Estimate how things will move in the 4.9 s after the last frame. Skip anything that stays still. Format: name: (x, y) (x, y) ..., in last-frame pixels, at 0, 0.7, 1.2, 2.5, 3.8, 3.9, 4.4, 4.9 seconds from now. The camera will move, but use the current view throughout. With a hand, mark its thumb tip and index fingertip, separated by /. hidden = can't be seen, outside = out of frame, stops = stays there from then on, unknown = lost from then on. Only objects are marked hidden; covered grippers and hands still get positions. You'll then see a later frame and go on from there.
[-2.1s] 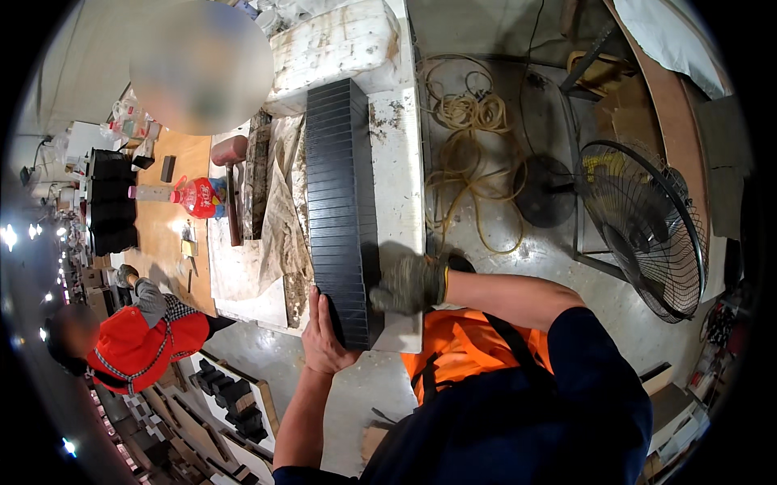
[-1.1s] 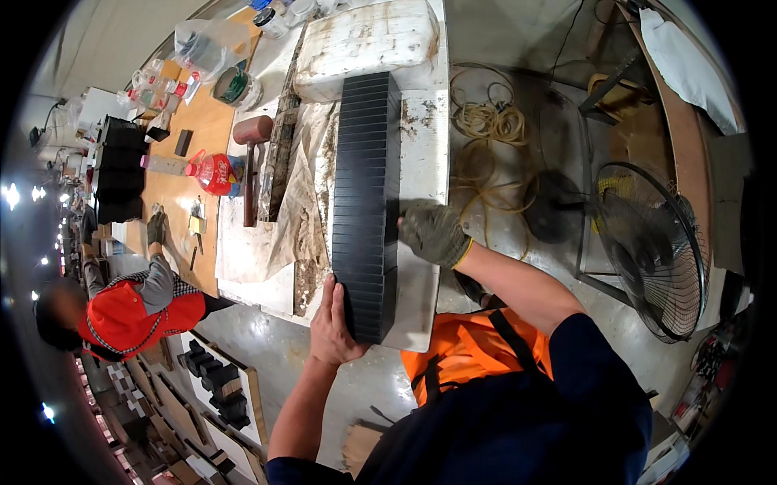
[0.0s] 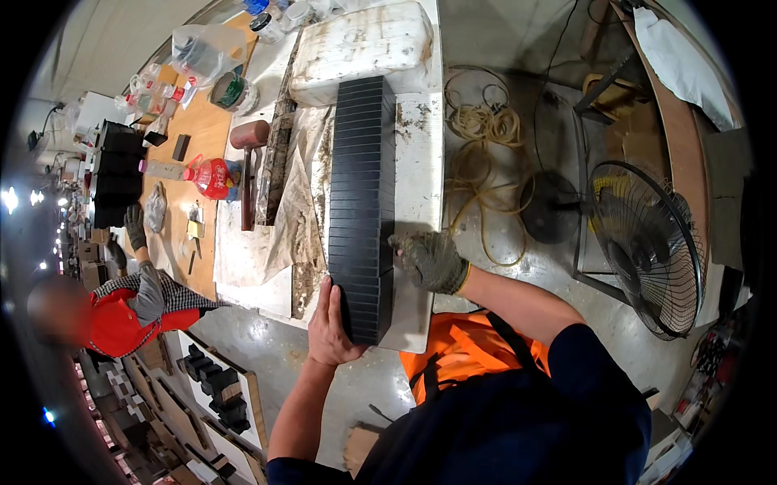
flat black scraper blade: hidden (384, 326) (391, 363) (401, 194) hidden hidden hidden (402, 195)
right hand: (399, 260)/(387, 241) (404, 335)/(385, 314) (383, 335)/(369, 305) (407, 208)/(411, 181) (384, 230)/(371, 230) (385, 228)/(371, 230) (384, 224)/(371, 227) (408, 209)/(425, 179)

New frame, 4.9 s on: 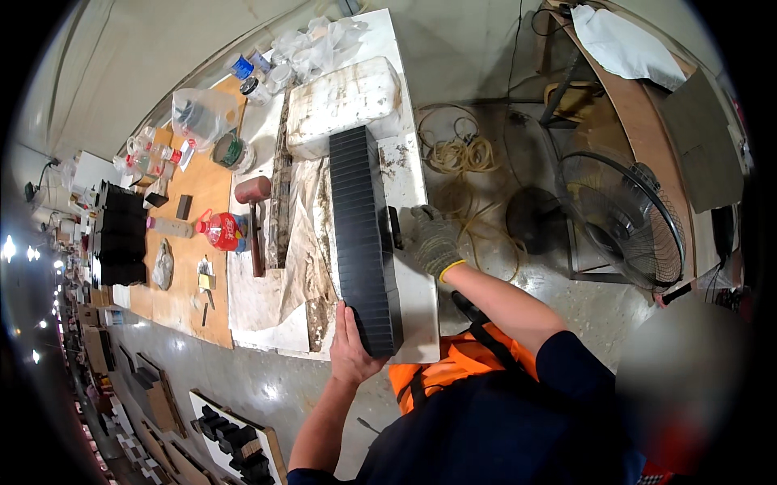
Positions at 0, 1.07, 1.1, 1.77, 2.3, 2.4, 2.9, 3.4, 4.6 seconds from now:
flat black scraper blade: (395, 227) (399, 220) (398, 220) (415, 214) (420, 226) (422, 207) (383, 197) (374, 204) hidden
left hand: (391, 350)/(347, 310) (373, 260)/(361, 270) (372, 260)/(361, 269) (368, 264)/(360, 270) (369, 263)/(358, 273) (371, 260)/(357, 271) (340, 197)/(314, 188) (342, 199)/(316, 195) (339, 197)/(320, 189)
right hand: (401, 237)/(411, 210) (393, 237)/(407, 212) (393, 237)/(407, 212) (406, 230)/(423, 210) (417, 224)/(426, 217) (425, 221)/(431, 216) (395, 211)/(391, 196) (381, 213)/(378, 199) (386, 216)/(372, 191)

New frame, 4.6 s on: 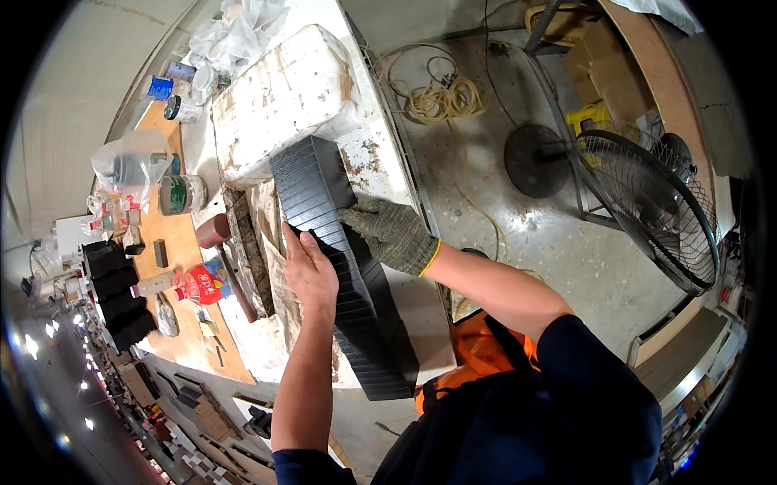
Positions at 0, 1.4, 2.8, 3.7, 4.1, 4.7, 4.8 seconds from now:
flat black scraper blade: hidden hidden hidden (372, 188) (276, 99) (292, 92) (292, 92)
left hand: (304, 234)/(281, 222) (299, 233)/(281, 225) (298, 233)/(281, 224) (303, 233)/(287, 224) (308, 232)/(290, 226) (309, 225)/(297, 220) (306, 225)/(293, 218)
right hand: (367, 236)/(342, 213) (384, 266)/(356, 244) (388, 273)/(367, 251) (385, 204)/(377, 179) (292, 130)/(282, 96) (358, 330)/(337, 284) (382, 336)/(356, 300)

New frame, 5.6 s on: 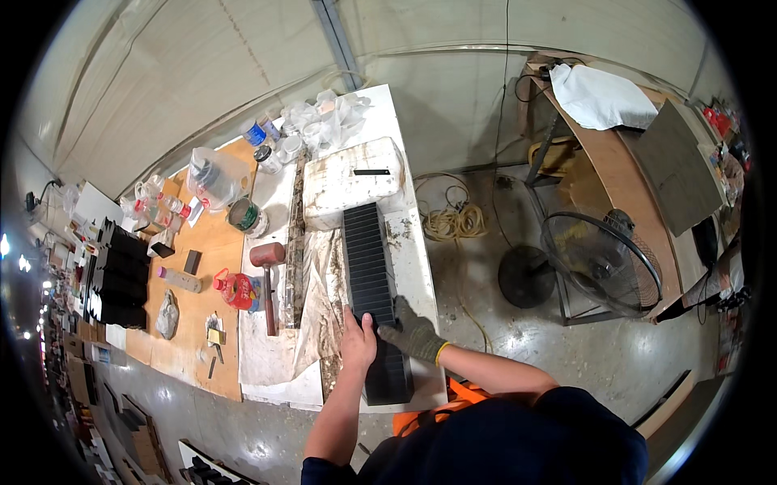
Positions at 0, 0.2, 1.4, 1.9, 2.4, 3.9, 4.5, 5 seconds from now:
left hand: (367, 316)/(344, 309) (364, 316)/(344, 308) (364, 314)/(346, 309) (363, 314)/(346, 307) (371, 338)/(346, 329) (359, 317)/(343, 306) (359, 301)/(343, 290) (359, 289)/(345, 278)
right hand: (381, 333)/(402, 300) (382, 370)/(404, 330) (388, 378)/(403, 334) (397, 400)/(410, 351) (389, 394)/(407, 347) (370, 334)/(396, 296) (366, 327)/(394, 287) (366, 313)/(392, 273)

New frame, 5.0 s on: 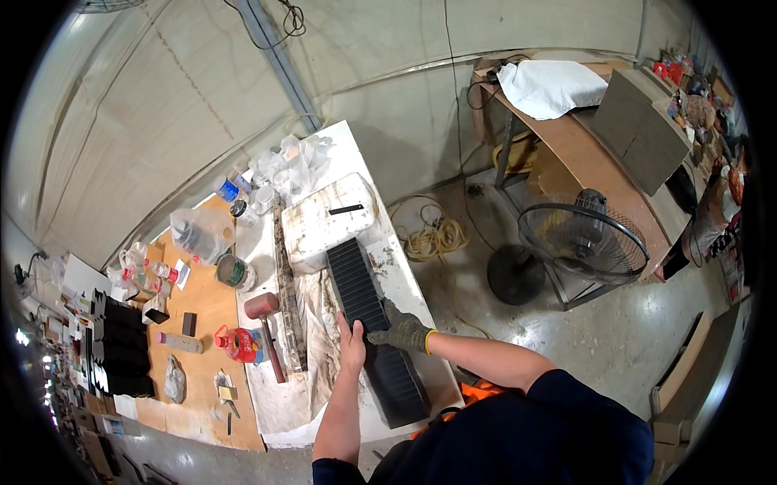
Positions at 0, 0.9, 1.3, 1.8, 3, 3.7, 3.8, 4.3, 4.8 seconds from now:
right hand: (369, 341)/(385, 299) (365, 336)/(386, 295) (365, 324)/(377, 285) (363, 315)/(374, 273) (376, 342)/(390, 299) (369, 345)/(382, 299) (370, 349)/(383, 301) unknown

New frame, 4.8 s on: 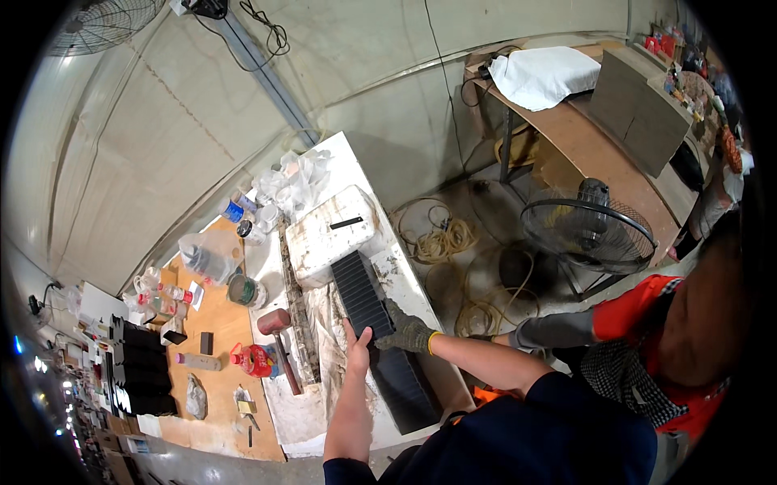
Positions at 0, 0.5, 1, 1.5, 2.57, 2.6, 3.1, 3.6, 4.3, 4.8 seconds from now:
left hand: (367, 328)/(348, 319) (370, 327)/(350, 317) (369, 329)/(342, 325) (373, 344)/(353, 336) (372, 343)/(351, 336) (372, 344)/(351, 336) (375, 348)/(353, 339) (379, 357)/(360, 350) (379, 359)/(356, 354) (383, 365)/(362, 359)
right hand: (377, 346)/(388, 297) (377, 350)/(391, 299) (391, 355)/(404, 312) (386, 366)/(398, 317) (390, 374)/(399, 323) (390, 374)/(399, 323) (396, 375)/(406, 324) (401, 382)/(404, 330) (403, 389)/(406, 339) (402, 395)/(406, 342)

